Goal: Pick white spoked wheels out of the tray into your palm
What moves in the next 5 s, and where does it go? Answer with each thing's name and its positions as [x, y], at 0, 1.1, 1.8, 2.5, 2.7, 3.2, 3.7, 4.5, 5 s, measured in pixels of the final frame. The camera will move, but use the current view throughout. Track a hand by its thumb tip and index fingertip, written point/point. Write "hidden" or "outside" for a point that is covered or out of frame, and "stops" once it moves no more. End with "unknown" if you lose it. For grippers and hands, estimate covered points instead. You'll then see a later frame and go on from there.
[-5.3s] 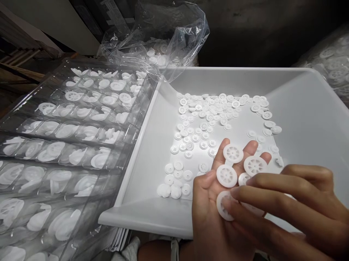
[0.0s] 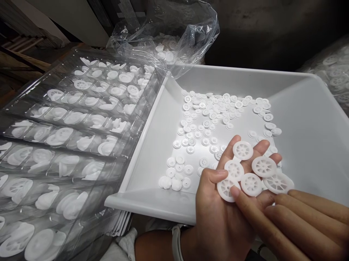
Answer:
handful of white spoked wheels: [250, 179] [247, 172] [243, 174] [250, 173] [259, 177] [262, 176] [249, 165] [259, 170] [245, 165]
white spoked wheel: [243, 150] [234, 148] [234, 151] [238, 151] [247, 153] [314, 121] [334, 133] [317, 140] [306, 159]
left hand: [227, 165]/[237, 141] [214, 156]/[226, 138] [215, 156]/[227, 143] [219, 154]/[231, 144] [232, 153]/[241, 145] [238, 154]/[245, 141] [224, 150]/[230, 138] [238, 154]/[249, 140] [224, 155]/[231, 137]

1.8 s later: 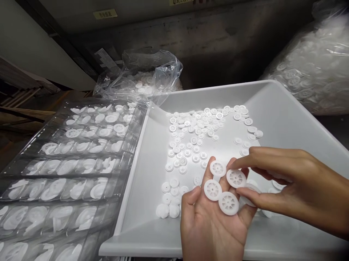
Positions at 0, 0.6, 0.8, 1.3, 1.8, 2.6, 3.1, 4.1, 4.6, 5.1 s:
handful of white spoked wheels: [229, 191] [235, 188] [244, 191] [245, 190] [231, 182] [239, 186] [227, 182] [227, 178] [221, 175] [216, 175]
white spoked wheel: [218, 168] [221, 168] [230, 168] [265, 137] [283, 144] [275, 151] [274, 169] [272, 147] [271, 135] hidden
left hand: [199, 179]/[212, 160] [203, 176]/[216, 160] [213, 173]/[226, 159] [218, 174]/[227, 156] [204, 172]/[213, 155] [216, 175]/[228, 155] [204, 178]/[213, 155] [205, 176]/[215, 156] [203, 176]/[210, 156] [197, 177]/[206, 158]
right hand: [235, 190]/[231, 175] [243, 181]/[236, 164] [236, 157]/[239, 163] [255, 129]/[266, 144] [245, 154]/[254, 156] [238, 157]/[244, 163] [248, 193]/[252, 191] [246, 158]/[244, 159] [256, 141]/[252, 132] unknown

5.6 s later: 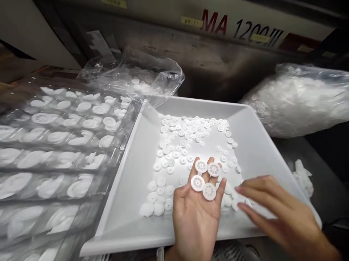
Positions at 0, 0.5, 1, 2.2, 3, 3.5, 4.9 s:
handful of white spoked wheels: [206, 178] [209, 177] [208, 176] [208, 178] [211, 178] stops
left hand: [189, 178]/[196, 161] [190, 177]/[199, 158] [196, 176]/[199, 157] [197, 175]/[199, 157] [199, 177]/[201, 160] [198, 175]/[203, 159] [198, 175]/[207, 160]
right hand: [250, 194]/[242, 184] [224, 197]/[213, 188] [227, 195]/[217, 190] [222, 200]/[216, 194] [221, 201]/[221, 186] [223, 197]/[224, 192] [220, 193]/[217, 186]

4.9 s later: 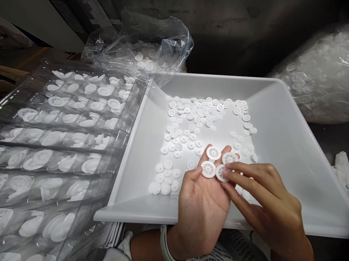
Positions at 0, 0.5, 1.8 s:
right hand: [228, 183]/[225, 175] [232, 185]/[225, 180] [265, 217]/[265, 239]

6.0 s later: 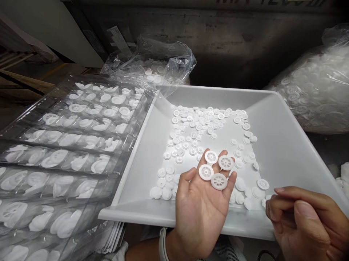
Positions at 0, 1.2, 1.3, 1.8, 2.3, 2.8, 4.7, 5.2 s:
handful of white spoked wheels: [216, 169] [255, 177] [262, 191] [247, 184] [220, 182] [224, 185] hidden [235, 188]
left hand: [198, 163]/[207, 149] [285, 216]/[279, 165] [268, 203]/[265, 159] [245, 187]/[226, 151] [211, 165]/[224, 151] [222, 171]/[224, 151] unknown
right hand: [290, 202]/[278, 196] [292, 172]/[263, 144] [292, 171]/[266, 144] [298, 172]/[265, 139] [249, 196]/[248, 159] [238, 184]/[238, 184] [248, 192]/[257, 176] [249, 190]/[267, 170]

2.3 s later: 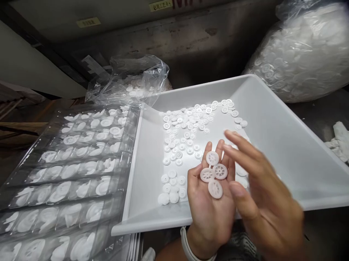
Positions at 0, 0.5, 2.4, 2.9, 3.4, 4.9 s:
handful of white spoked wheels: [214, 173] [218, 175] hidden [228, 176] [223, 175] [219, 168]
left hand: [202, 160]/[212, 144] [213, 163]/[214, 143] unknown
right hand: [232, 180]/[221, 148] [229, 172]/[230, 171] [244, 176]/[245, 159] [242, 174]/[251, 152] [225, 196]/[222, 194] [242, 187]/[232, 188]

